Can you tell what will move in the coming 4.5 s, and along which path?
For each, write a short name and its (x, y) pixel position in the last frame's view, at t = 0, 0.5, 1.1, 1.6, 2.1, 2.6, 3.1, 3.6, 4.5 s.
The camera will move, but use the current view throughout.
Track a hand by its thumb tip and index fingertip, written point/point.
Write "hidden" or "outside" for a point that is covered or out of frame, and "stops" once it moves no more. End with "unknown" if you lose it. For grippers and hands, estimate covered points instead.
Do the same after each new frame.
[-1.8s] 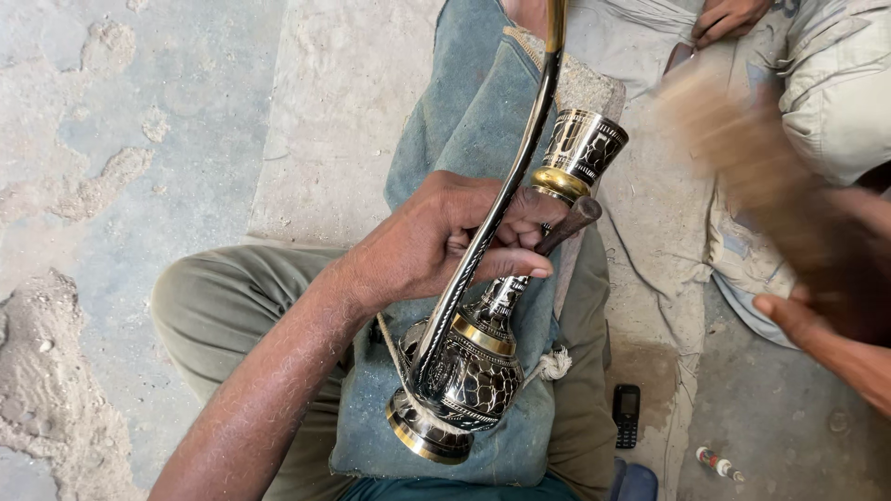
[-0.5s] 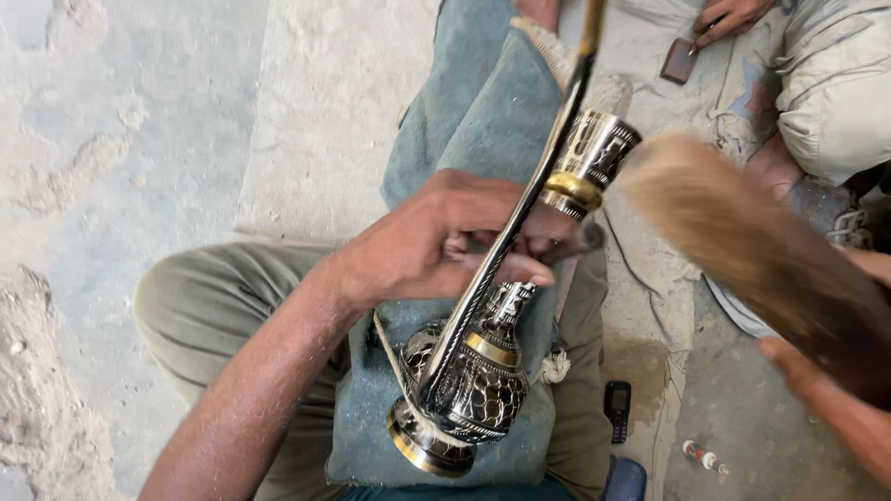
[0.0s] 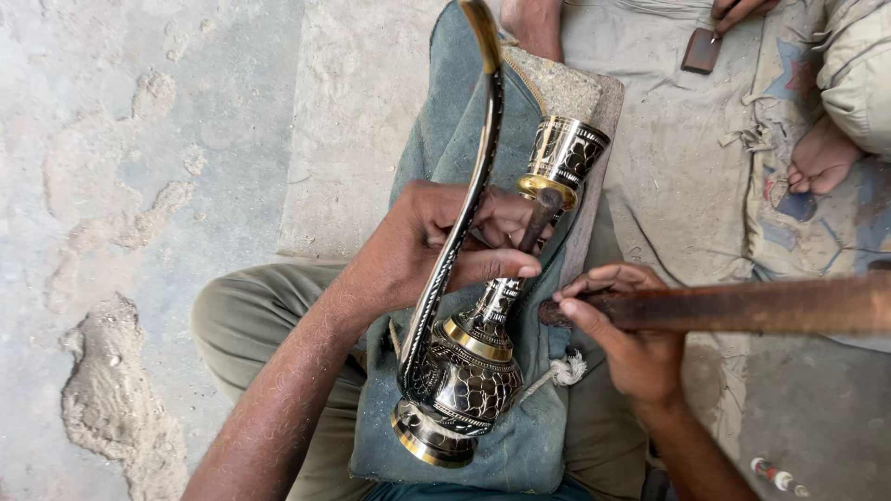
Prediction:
flat wooden mallet stick: (738, 308) (848, 287) (750, 250) (769, 225) (746, 377) (714, 420) (687, 447) (752, 331) (777, 168)
small steel chisel: (536, 227) (558, 226) (552, 234) (548, 228) (372, 228) (378, 246) (407, 220) (558, 201) (566, 201)
left hand: (528, 275)/(542, 214) (550, 271)/(556, 206) (545, 273)/(557, 215) (543, 264)/(555, 223) (400, 255)/(387, 226) (399, 281)/(414, 261) (423, 243)/(426, 213) (550, 240)/(567, 193) (555, 245)/(573, 183)
right hand: (573, 306)/(592, 276) (772, 308)/(791, 302) (773, 281)/(783, 269) (763, 272)/(777, 251) (568, 336)/(589, 329) (563, 357)/(585, 356) (563, 365)/(590, 360) (617, 329)/(634, 314) (742, 280)/(753, 255)

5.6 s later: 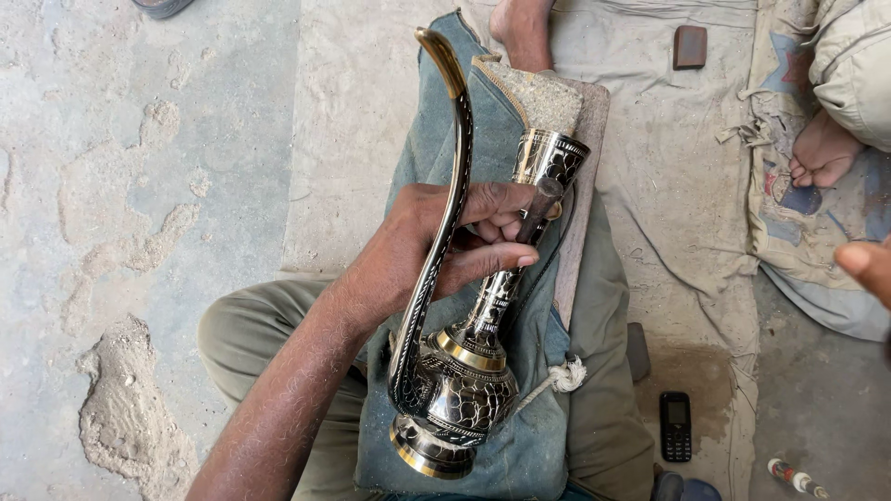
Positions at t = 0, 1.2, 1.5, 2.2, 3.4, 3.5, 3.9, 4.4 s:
flat wooden mallet stick: hidden (761, 176) (863, 141) (751, 219) (770, 185) outside (801, 162) hidden
small steel chisel: (536, 216) (538, 219) (533, 215) (540, 220) (535, 219) (542, 214) (535, 225) (513, 222)
left hand: (526, 264)/(534, 196) (530, 267)/(535, 199) (527, 265)/(536, 201) (529, 272)/(536, 210) (528, 265)/(537, 194) (529, 268)/(538, 202) (525, 270)/(536, 203) (514, 261)/(504, 234)
right hand: (810, 226)/(799, 172) (781, 254)/(810, 244) (797, 265)/(821, 261) (788, 271)/(808, 242) (832, 250)/(856, 254) (843, 244)/(867, 250) (795, 244)/(821, 226) (786, 278)/(816, 263)

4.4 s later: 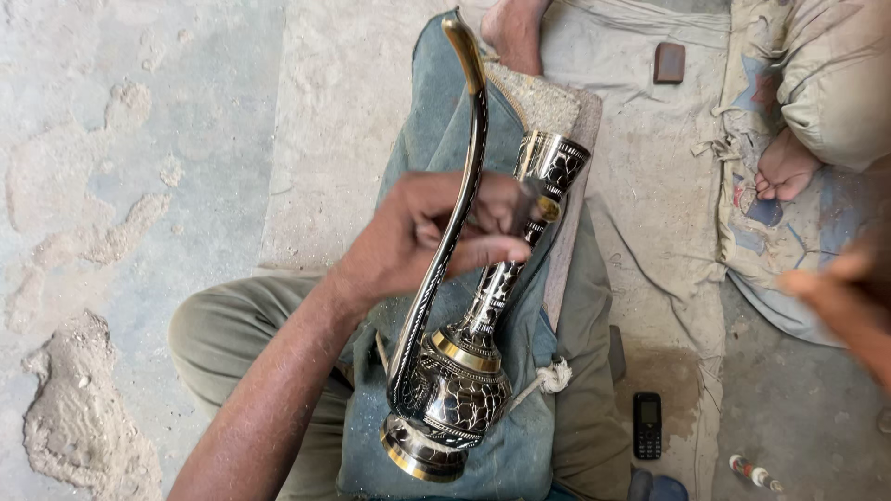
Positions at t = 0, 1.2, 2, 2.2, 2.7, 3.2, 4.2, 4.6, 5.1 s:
flat wooden mallet stick: hidden (784, 173) (878, 156) outside (859, 104) (867, 137) (852, 362) (751, 209) (746, 247)
small steel chisel: (522, 213) (564, 198) (563, 188) (562, 192) (555, 191) (530, 183) (548, 225) stops
left hand: (522, 252)/(511, 224) (549, 250)/(561, 187) (552, 243)/(557, 183) (552, 244)/(563, 181) (549, 237)/(546, 192) (533, 232)/(539, 171) (531, 277)/(546, 211) (536, 272)/(547, 208) (539, 274)/(553, 209)
right hand: (752, 277)/(777, 264) (753, 287)/(781, 181) (767, 273)/(776, 180) (756, 266)/(763, 168) (755, 218)/(775, 178) (779, 230)/(806, 252) (747, 295)/(778, 236) (736, 321)/(768, 238) (770, 311)/(750, 219)

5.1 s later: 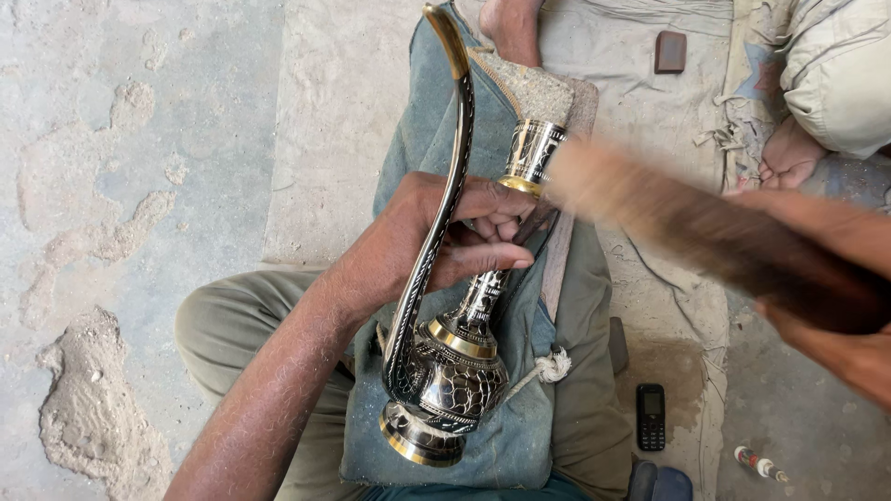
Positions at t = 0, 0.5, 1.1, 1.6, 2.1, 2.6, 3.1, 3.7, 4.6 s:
flat wooden mallet stick: (731, 239) (775, 158) (778, 148) (750, 161) (849, 191) (846, 285) (846, 318) (780, 154) (861, 302)
small steel chisel: (535, 221) (533, 218) (531, 206) (533, 209) (533, 211) (535, 214) (531, 215) (538, 206) (508, 181)
left hand: (525, 269)/(536, 205) (523, 268)/(535, 203) (519, 258)/(524, 198) (522, 259)/(523, 199) (521, 261)/(527, 205) (522, 259)/(530, 205) (517, 262)/(527, 205) (524, 261)/(531, 198) (507, 234)/(513, 188)
right hand: (757, 302)/(733, 211) (767, 274)/(785, 200) (752, 266)/(784, 204) (737, 271)/(770, 175) (742, 233)/(766, 169) (743, 228)/(763, 179) (762, 226)/(775, 195) (781, 238)/(795, 222) (770, 259)/(785, 205)

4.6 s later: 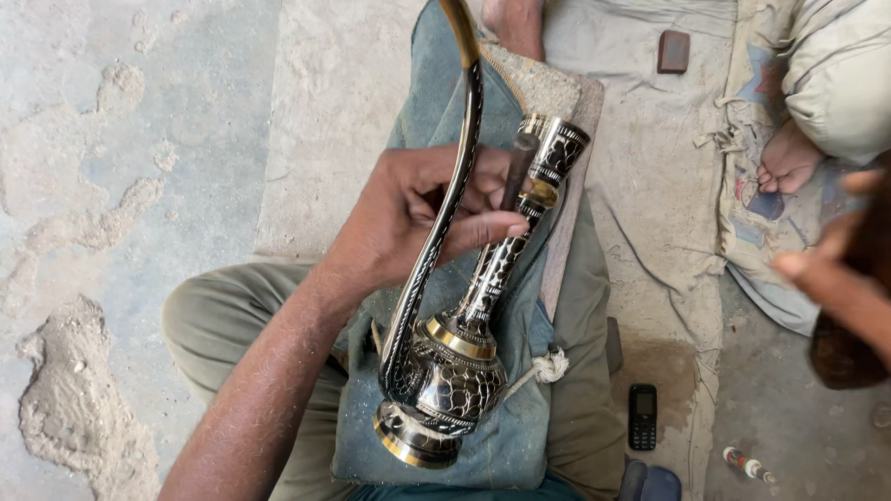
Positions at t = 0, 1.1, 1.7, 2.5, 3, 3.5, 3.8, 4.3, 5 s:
flat wooden mallet stick: (856, 306) (822, 146) (763, 222) (723, 243) (776, 175) (740, 234) (787, 187) (741, 249) (650, 355)
small steel chisel: (515, 177) (500, 172) (547, 213) (542, 210) (536, 196) (557, 211) (553, 211) (552, 213) (399, 189)
left hand: (513, 231)/(520, 184) (507, 227)/(499, 203) (533, 263)/(546, 198) (539, 258)/(552, 201) (534, 245)/(535, 191) (541, 261)/(554, 200) (536, 260)/(549, 198) (542, 256)/(553, 193) (421, 227)/(417, 196)
right hand: (768, 262)/(785, 208) (746, 250)/(786, 202) (728, 321)/(757, 252) (760, 271)/(790, 206) (747, 279)/(781, 221) (744, 310)/(771, 231) (743, 308)/(766, 225) (737, 297)/(760, 207) (590, 358)/(597, 333)

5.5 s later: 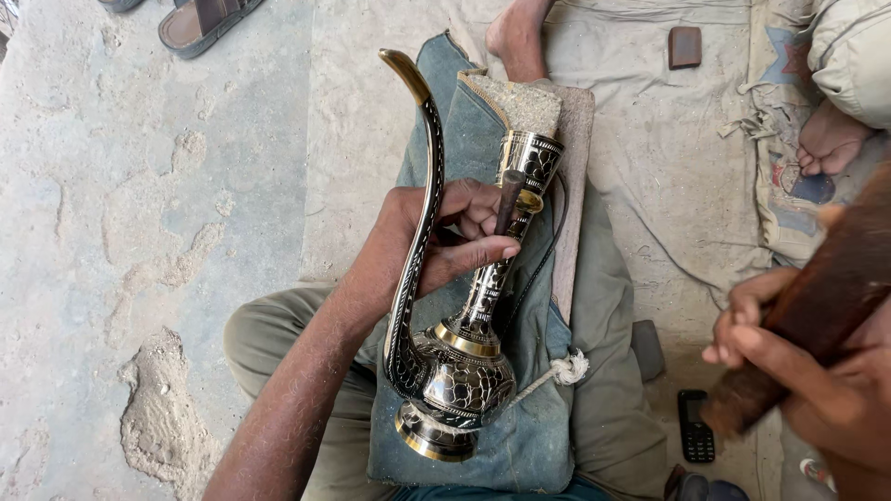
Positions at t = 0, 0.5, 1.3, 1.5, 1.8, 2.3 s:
engraved black and brass ewer: (475, 319) (475, 319) (475, 319) (475, 319) (454, 319) (446, 329)
flat wooden mallet stick: (821, 299) (844, 222) (703, 312) (617, 402) (630, 461) (630, 461)
small steel chisel: (507, 209) (512, 209) (371, 274) (345, 270) (357, 301) (318, 378)
left hand: (509, 251)/(508, 206) (513, 256)/(510, 210) (415, 260)/(414, 245) (370, 296)/(361, 279) (416, 310)/(391, 271) (376, 336)/(368, 309)
right hand: (727, 335)/(771, 249) (775, 214)/(799, 225) (665, 347)/(684, 312) (589, 398)/(614, 343) (593, 413)/(594, 381) (537, 392)/(533, 350)

